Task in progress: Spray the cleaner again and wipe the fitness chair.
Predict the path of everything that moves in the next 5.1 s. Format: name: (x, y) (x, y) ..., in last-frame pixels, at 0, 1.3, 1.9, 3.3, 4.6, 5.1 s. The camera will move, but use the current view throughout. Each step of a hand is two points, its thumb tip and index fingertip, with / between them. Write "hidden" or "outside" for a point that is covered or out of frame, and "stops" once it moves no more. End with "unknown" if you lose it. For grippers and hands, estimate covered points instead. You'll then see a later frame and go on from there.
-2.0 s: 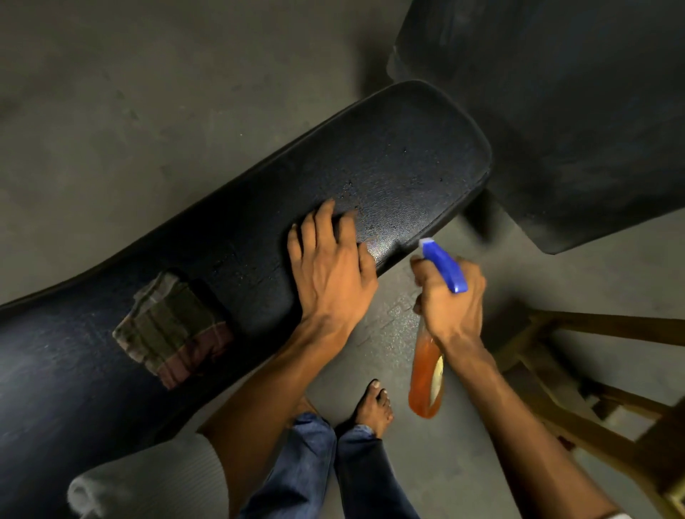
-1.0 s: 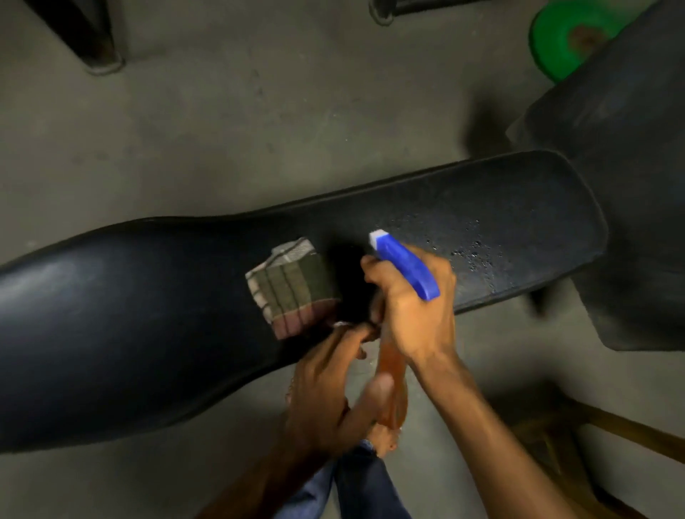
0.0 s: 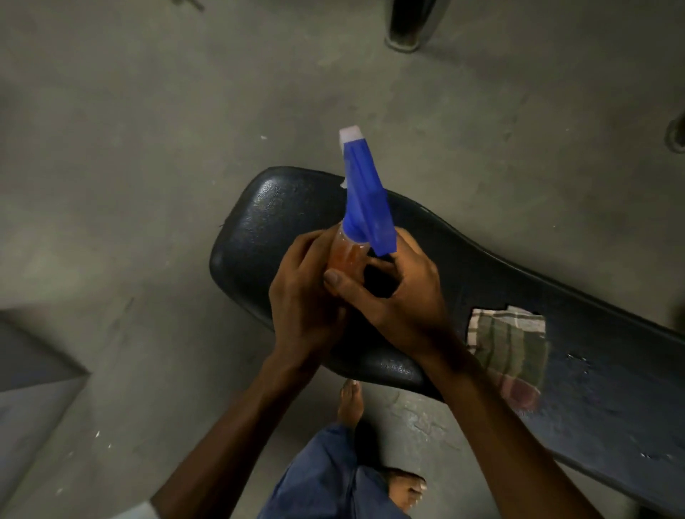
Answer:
spray bottle with blue nozzle: (349, 251) (309, 258) stops
folded plaid rag: (508, 353) (605, 398) (624, 350) outside outside (645, 375)
left hand: (352, 268)/(336, 245) (521, 370)/(534, 333) (527, 375)/(523, 326) outside (624, 381)/(620, 340) (566, 360)/(557, 307)
right hand: (332, 274)/(353, 227) (592, 398)/(617, 370) (611, 351)/(619, 322) outside outside (616, 383)/(622, 348)

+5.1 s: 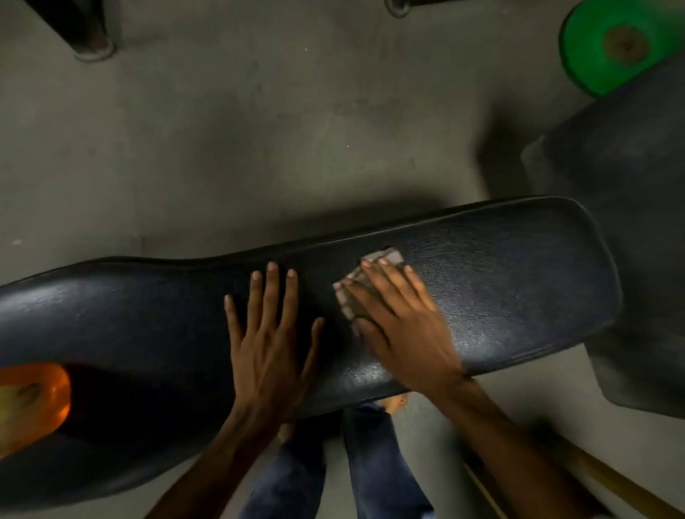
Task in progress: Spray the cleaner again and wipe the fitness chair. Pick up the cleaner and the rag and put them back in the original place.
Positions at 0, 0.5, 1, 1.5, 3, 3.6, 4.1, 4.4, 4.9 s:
spray bottle with blue nozzle: (30, 407) (30, 407) (30, 407) (30, 407) (30, 407) (3, 388) (248, 370) (564, 463) outside
folded plaid rag: (375, 289) (274, 292) (265, 280) (274, 354) (219, 362) (177, 367) (407, 424) outside outside
left hand: (314, 320)/(284, 275) (245, 346)/(211, 298) (231, 343)/(202, 298) (206, 351)/(179, 310) (19, 473)/outside outside outside outside unknown
right hand: (360, 311)/(353, 273) (254, 311)/(248, 273) (244, 288)/(246, 251) (245, 374)/(249, 330) (207, 383)/(258, 350) (171, 390)/(191, 359) (417, 464)/(412, 404) outside outside

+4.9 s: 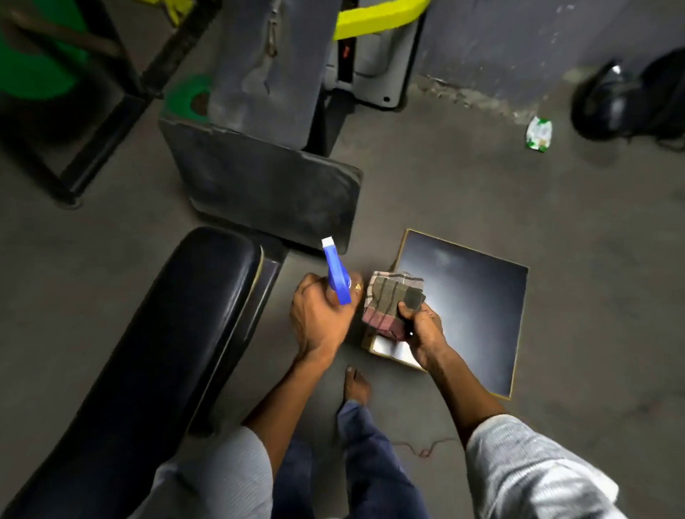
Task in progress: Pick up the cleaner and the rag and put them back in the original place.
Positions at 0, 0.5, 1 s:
spray bottle with blue nozzle: (341, 285) (423, 299) (426, 303)
folded plaid rag: (393, 304) (450, 334) (451, 333)
left hand: (356, 282)/(336, 296) (439, 296)/(421, 306) (437, 303)/(424, 307)
right hand: (397, 311)/(396, 298) (457, 341)/(454, 332) (469, 345)/(473, 336)

